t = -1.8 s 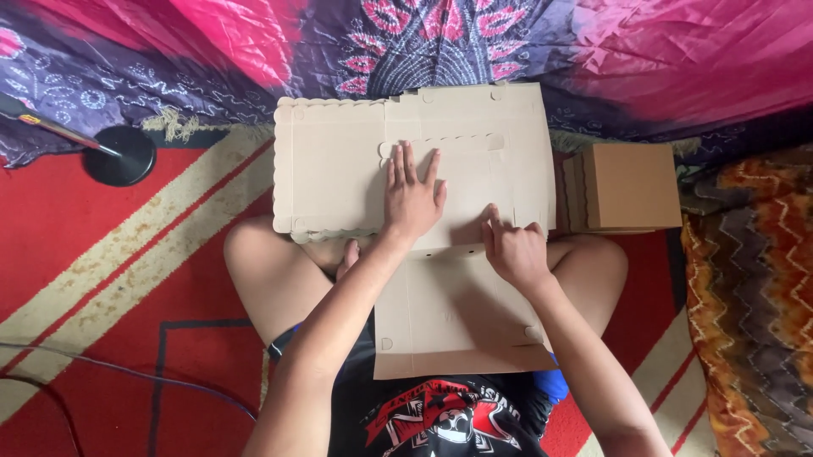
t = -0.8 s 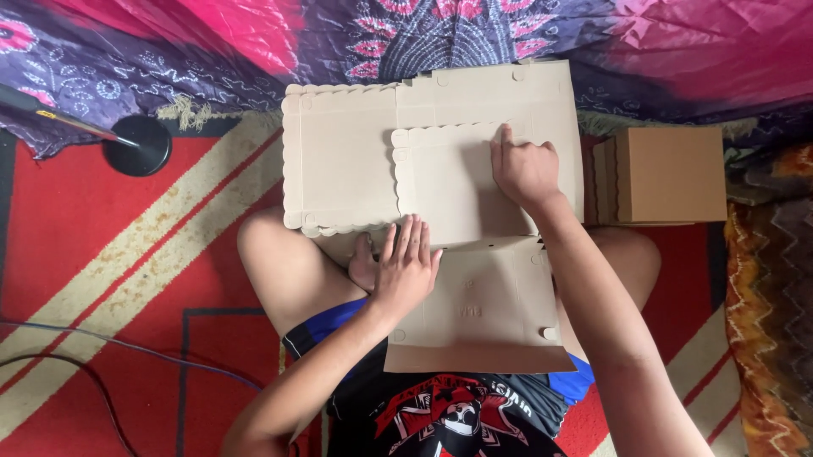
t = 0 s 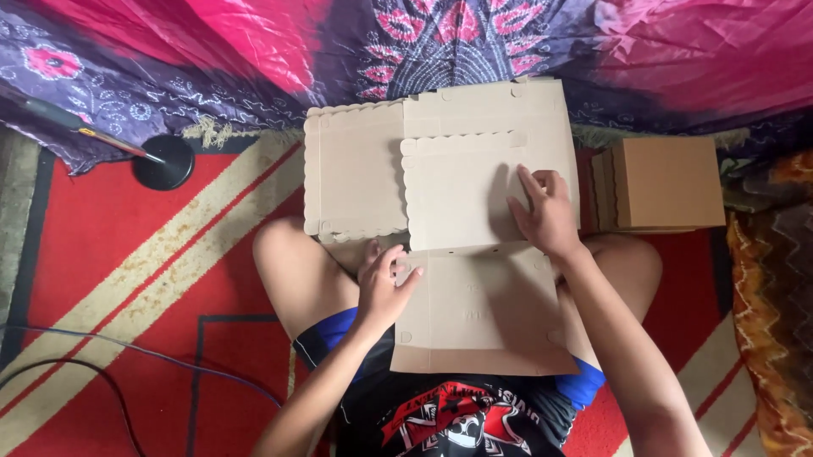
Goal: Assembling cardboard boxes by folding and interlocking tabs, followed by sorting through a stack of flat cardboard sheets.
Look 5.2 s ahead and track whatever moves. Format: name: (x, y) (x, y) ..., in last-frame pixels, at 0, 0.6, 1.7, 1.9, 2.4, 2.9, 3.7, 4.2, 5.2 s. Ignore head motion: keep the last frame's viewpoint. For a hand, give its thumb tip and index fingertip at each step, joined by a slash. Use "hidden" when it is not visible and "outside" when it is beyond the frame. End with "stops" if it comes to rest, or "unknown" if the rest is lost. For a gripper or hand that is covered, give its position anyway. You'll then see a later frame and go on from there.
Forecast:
scalloped cardboard box blank: (473, 251) (476, 249) (486, 210) (484, 207) (487, 192) (491, 177) (498, 163) (502, 165) (508, 165)
left hand: (421, 271)/(401, 249) (423, 256)/(416, 254) (394, 199)/(389, 190) (391, 202)/(386, 193) (400, 232)/(390, 230) (400, 222)/(405, 217) (407, 190)/(392, 202) (428, 223)/(425, 221) (423, 228)/(430, 212)
right hand: (514, 199)/(523, 169) (540, 222)/(566, 180) (571, 225)/(620, 149) (569, 224)/(625, 142) (582, 207)/(630, 134) (583, 196)/(615, 150) (451, 226)/(437, 186) (483, 204)/(469, 191) (449, 217)/(451, 219)

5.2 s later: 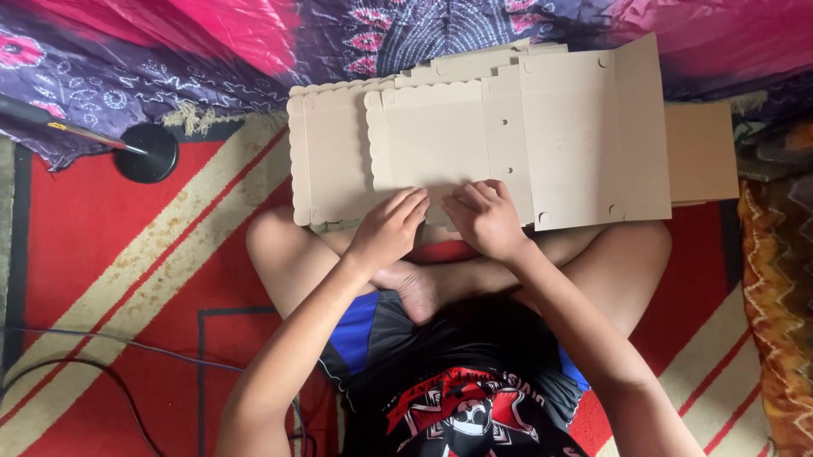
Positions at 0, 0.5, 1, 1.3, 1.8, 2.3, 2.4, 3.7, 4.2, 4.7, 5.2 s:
left hand: (422, 215)/(429, 198) (424, 238)/(426, 205) (423, 209)/(421, 208) (424, 208)/(423, 206) (421, 209)/(416, 210) (416, 210)/(404, 219) (418, 209)/(411, 214) (399, 227)/(399, 202) (377, 214)/(381, 204) (380, 201)/(373, 183) (380, 219)/(376, 203)
right hand: (449, 203)/(451, 205) (436, 216)/(436, 205) (447, 220)/(436, 211) (452, 219)/(442, 212) (476, 217)/(467, 209) (498, 215)/(492, 202) (496, 218)/(487, 201) (475, 235)/(489, 201) (419, 232)/(418, 199) (402, 225)/(386, 200) (390, 227)/(389, 209)

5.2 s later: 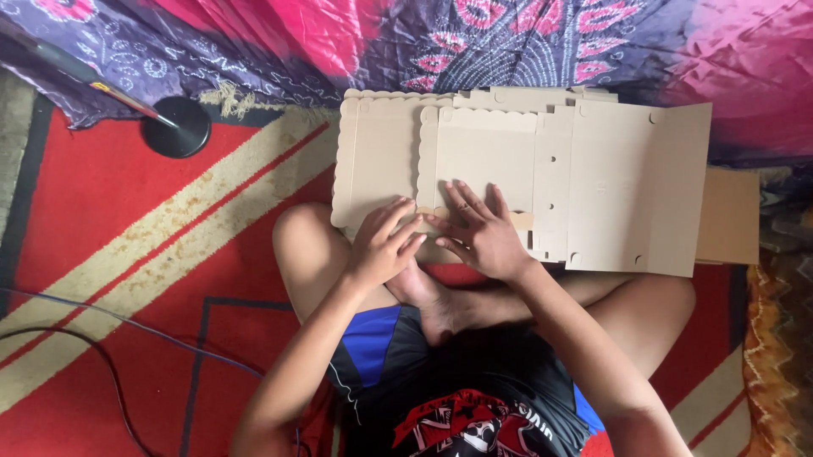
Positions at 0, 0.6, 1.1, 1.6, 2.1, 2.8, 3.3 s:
left hand: (425, 234)/(424, 219) (434, 242)/(437, 225) (434, 243)/(447, 223) stops
right hand: (434, 244)/(434, 226) (442, 234)/(429, 214) (447, 221)/(435, 187) (480, 213)/(478, 177) (450, 211)/(444, 171) (529, 224)/(549, 177) (529, 247)/(539, 216)

